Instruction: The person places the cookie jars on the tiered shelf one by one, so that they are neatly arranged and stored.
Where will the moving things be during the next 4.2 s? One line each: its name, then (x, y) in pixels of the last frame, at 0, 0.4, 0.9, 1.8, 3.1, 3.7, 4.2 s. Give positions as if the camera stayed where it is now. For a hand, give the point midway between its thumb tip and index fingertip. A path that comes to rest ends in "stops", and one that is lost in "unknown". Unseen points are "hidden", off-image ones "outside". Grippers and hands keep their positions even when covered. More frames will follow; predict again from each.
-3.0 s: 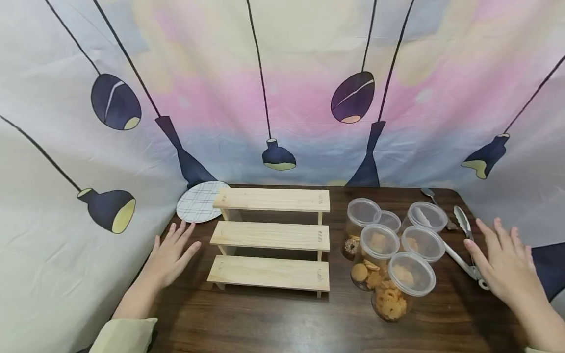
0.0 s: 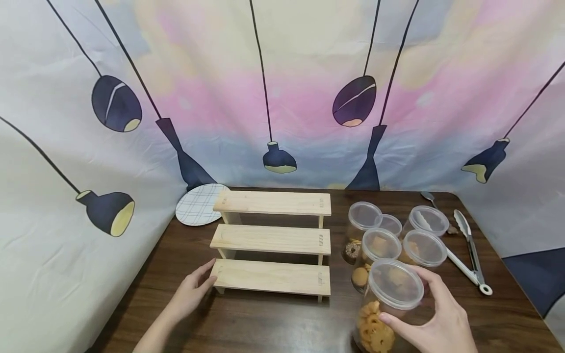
clear jar of flower-shaped cookies with dark chips: (386, 307) (361, 281) (337, 258) (281, 218) (241, 171) stops
right hand: (385, 289) (360, 267) (333, 243) (272, 198) (229, 147) stops

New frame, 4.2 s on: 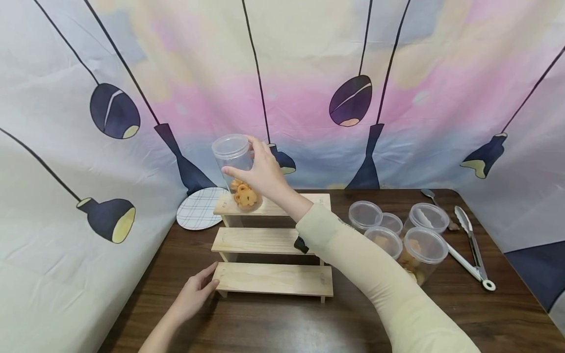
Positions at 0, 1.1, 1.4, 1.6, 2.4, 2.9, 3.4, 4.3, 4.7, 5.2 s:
right hand: (225, 151) (234, 159) (237, 186) (243, 201) (303, 255) (360, 246) (411, 242) (429, 253) (424, 253) (423, 249)

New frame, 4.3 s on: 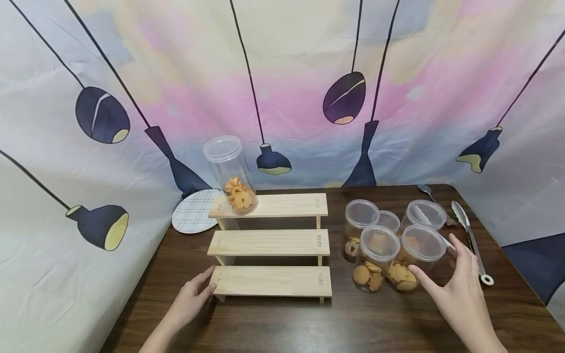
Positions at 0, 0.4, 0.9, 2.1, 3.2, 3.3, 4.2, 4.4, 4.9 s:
clear jar of pale and brown cookies: (413, 258) (413, 258) (415, 259) (421, 261) (425, 272) (422, 273) (370, 265) (362, 259) (343, 238)
right hand: (426, 251) (422, 251) (420, 248) (430, 248) (434, 259) (430, 259) (376, 252) (366, 246) (345, 224)

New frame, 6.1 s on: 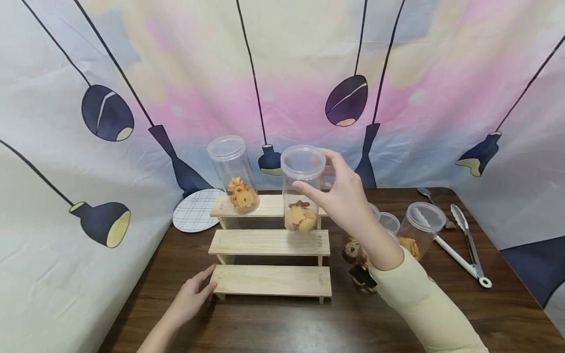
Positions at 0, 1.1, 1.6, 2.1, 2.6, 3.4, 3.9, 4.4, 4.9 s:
clear jar of pale and brown cookies: (302, 189) (292, 174) stops
right hand: (298, 167) (285, 149) (284, 150) (287, 145) (287, 154) (369, 201) (435, 210) (435, 213) (425, 218)

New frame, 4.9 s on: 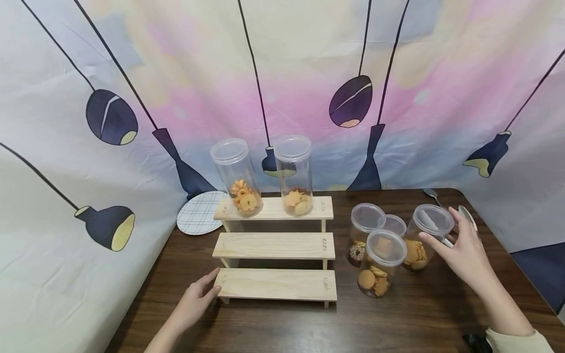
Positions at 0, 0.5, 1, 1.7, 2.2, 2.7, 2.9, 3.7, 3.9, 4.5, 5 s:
clear jar of golden round biscuits: (424, 236) (424, 237) (426, 238) (436, 244) (444, 256) (448, 260) (449, 263) (434, 278) (428, 283) (382, 272) (347, 266)
right hand: (432, 221) (428, 222) (430, 222) (445, 225) (451, 235) (459, 242) (462, 244) (446, 257) (437, 259) (384, 258) (344, 248)

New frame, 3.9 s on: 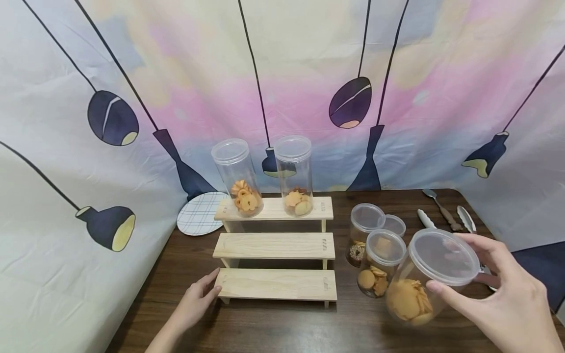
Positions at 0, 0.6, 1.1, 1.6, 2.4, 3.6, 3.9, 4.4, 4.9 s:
clear jar of golden round biscuits: (427, 277) (383, 268) (347, 262) (312, 259) (265, 235) (241, 222) stops
right hand: (437, 258) (384, 257) (345, 247) (307, 244) (256, 218) (229, 203) stops

